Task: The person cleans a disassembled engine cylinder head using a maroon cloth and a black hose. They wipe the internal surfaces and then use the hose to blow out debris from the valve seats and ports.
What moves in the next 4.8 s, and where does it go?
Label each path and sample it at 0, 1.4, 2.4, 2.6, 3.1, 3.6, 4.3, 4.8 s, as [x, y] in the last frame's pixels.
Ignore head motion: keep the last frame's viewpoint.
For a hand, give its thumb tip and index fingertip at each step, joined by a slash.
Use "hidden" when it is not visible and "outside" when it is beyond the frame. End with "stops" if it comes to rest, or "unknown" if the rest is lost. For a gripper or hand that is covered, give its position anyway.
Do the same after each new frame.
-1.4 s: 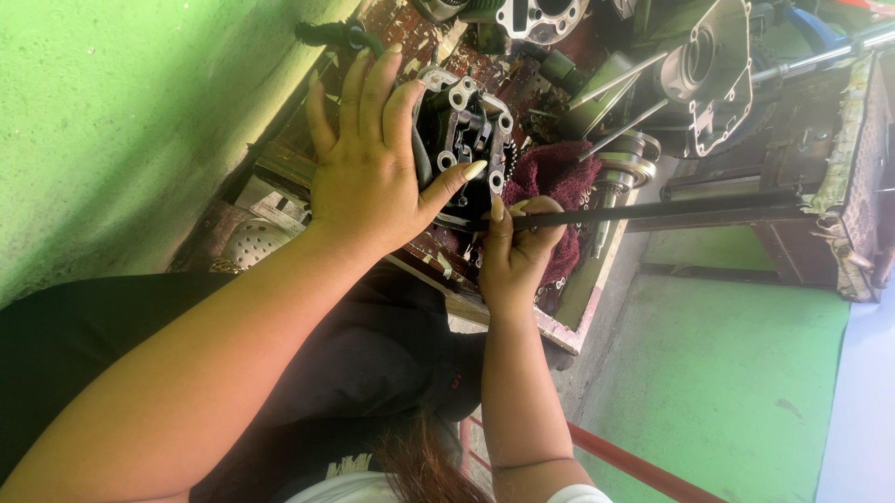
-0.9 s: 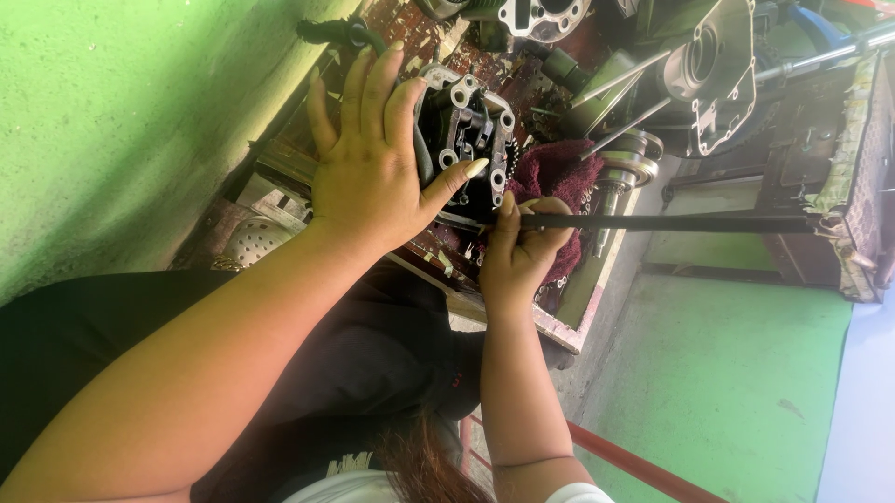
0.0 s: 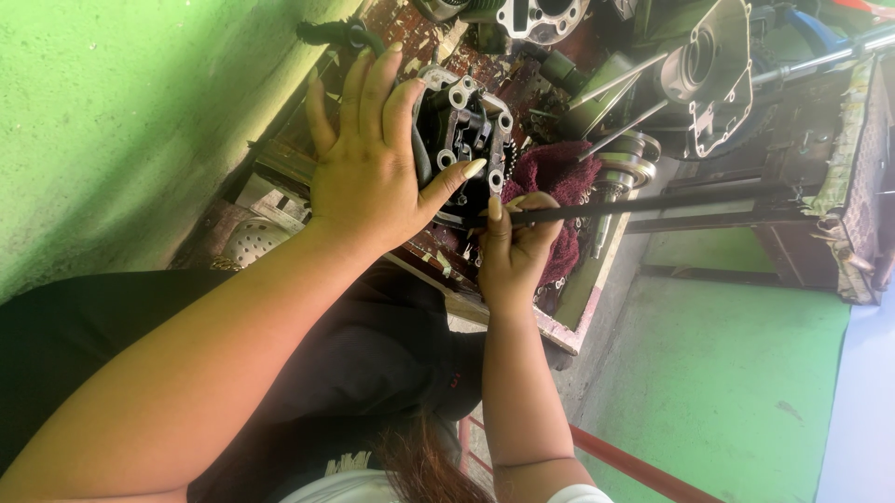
long black plastic strip: [636, 205] [640, 211] [629, 202] [631, 201] [625, 196] [627, 198] [622, 195] [620, 191]
right hand: [495, 207]/[521, 202] [488, 203]/[512, 203] [504, 201]/[525, 202] [506, 199]/[524, 202] [504, 199]/[524, 201] [509, 198]/[526, 201] [516, 195]/[530, 199] [517, 194]/[531, 196]

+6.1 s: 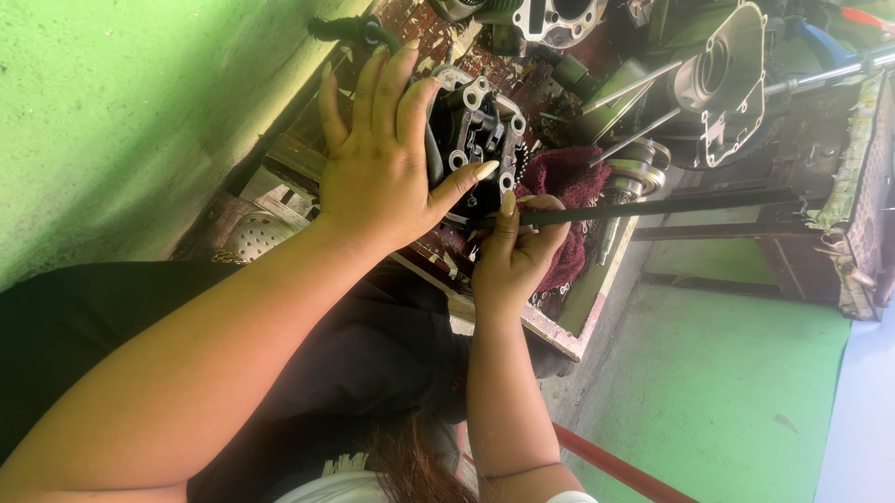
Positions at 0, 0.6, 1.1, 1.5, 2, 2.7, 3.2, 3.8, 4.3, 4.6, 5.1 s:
long black plastic strip: [640, 208] [646, 205] [646, 218] [644, 201] [656, 223] [624, 216] [642, 193] [648, 195] [659, 181] [654, 176] [658, 197]
left hand: [487, 158]/[430, 83] [487, 157]/[429, 76] [487, 156]/[424, 76] [486, 153]/[423, 71] [486, 150]/[423, 66] [484, 156]/[420, 62] stops
right hand: [508, 201]/[528, 203] [495, 199]/[518, 199] [512, 195]/[524, 201] [493, 190]/[514, 193] [494, 192]/[510, 199] [491, 190]/[512, 200] [487, 182]/[506, 185] stops

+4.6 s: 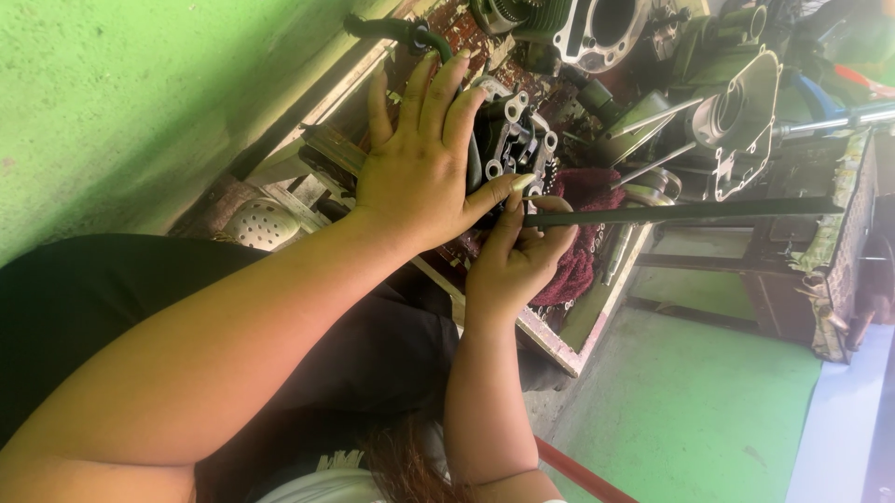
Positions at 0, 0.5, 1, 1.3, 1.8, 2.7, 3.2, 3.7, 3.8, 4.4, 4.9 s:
long black plastic strip: [677, 212] [679, 231] [681, 233] [680, 242] [680, 239] [656, 222] [658, 224] [665, 246] [647, 250] [637, 238] [657, 232]
left hand: [522, 173]/[470, 85] [520, 173]/[472, 84] [524, 172]/[474, 81] [519, 173]/[470, 80] [512, 172]/[460, 79] [513, 171]/[464, 80] [517, 173]/[467, 84] [517, 170]/[467, 86] [517, 170]/[466, 84] [514, 174]/[466, 84] [489, 139]/[463, 26]
right hand: [518, 201]/[539, 204] [521, 202]/[540, 208] [520, 203]/[541, 206] [519, 201]/[539, 208] [530, 210]/[544, 215] [518, 209]/[535, 216] [529, 209]/[545, 215] [527, 209]/[543, 217] [543, 214]/[557, 225] [559, 223]/[566, 226] [568, 224]/[568, 225]

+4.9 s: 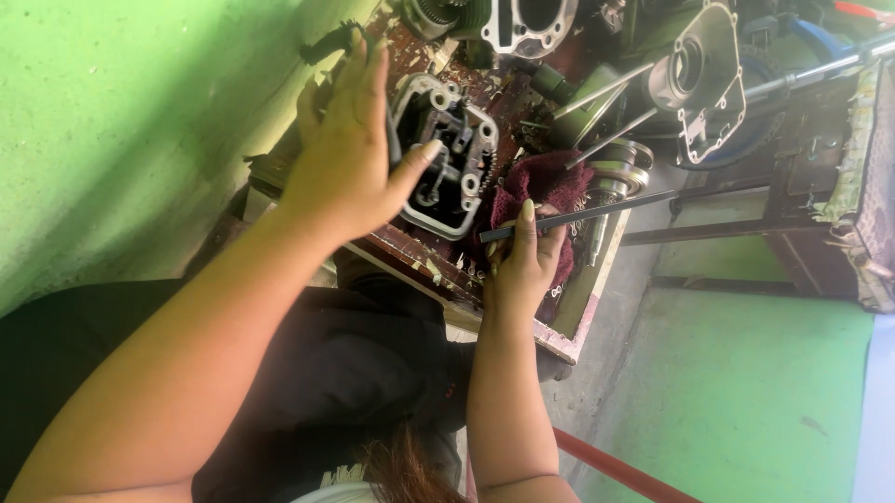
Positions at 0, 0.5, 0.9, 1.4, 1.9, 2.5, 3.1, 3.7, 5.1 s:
long black plastic strip: [622, 205] [721, 67] [638, 101] [549, 18] [575, 55] [571, 45] [561, 43] [558, 36] [559, 44]
engine cylinder head with attached hose: [441, 156] [429, 108] [407, 105] [407, 104] [410, 104] stops
left hand: [434, 143]/[381, 39] [402, 41]/outside [387, 17]/[364, 5] [366, 25]/[367, 22] [367, 28]/[372, 23] [365, 32]/[370, 38] stops
right hand: [532, 211]/[534, 211] [596, 80]/[611, 78] [536, 107]/[546, 103] [489, 73]/[489, 80] [506, 89]/[506, 92] [500, 86]/[502, 91] [489, 92]/[498, 94] stops

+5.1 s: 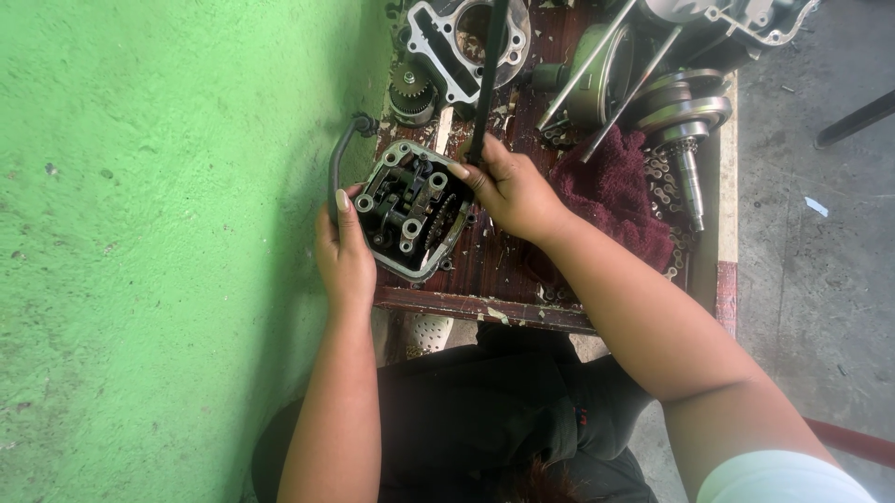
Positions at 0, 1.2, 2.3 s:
long black plastic strip: [487, 84] [474, 87] [457, 102]
right hand: [459, 170]/[461, 165] [450, 175]/[454, 174] [442, 195]/[456, 184]

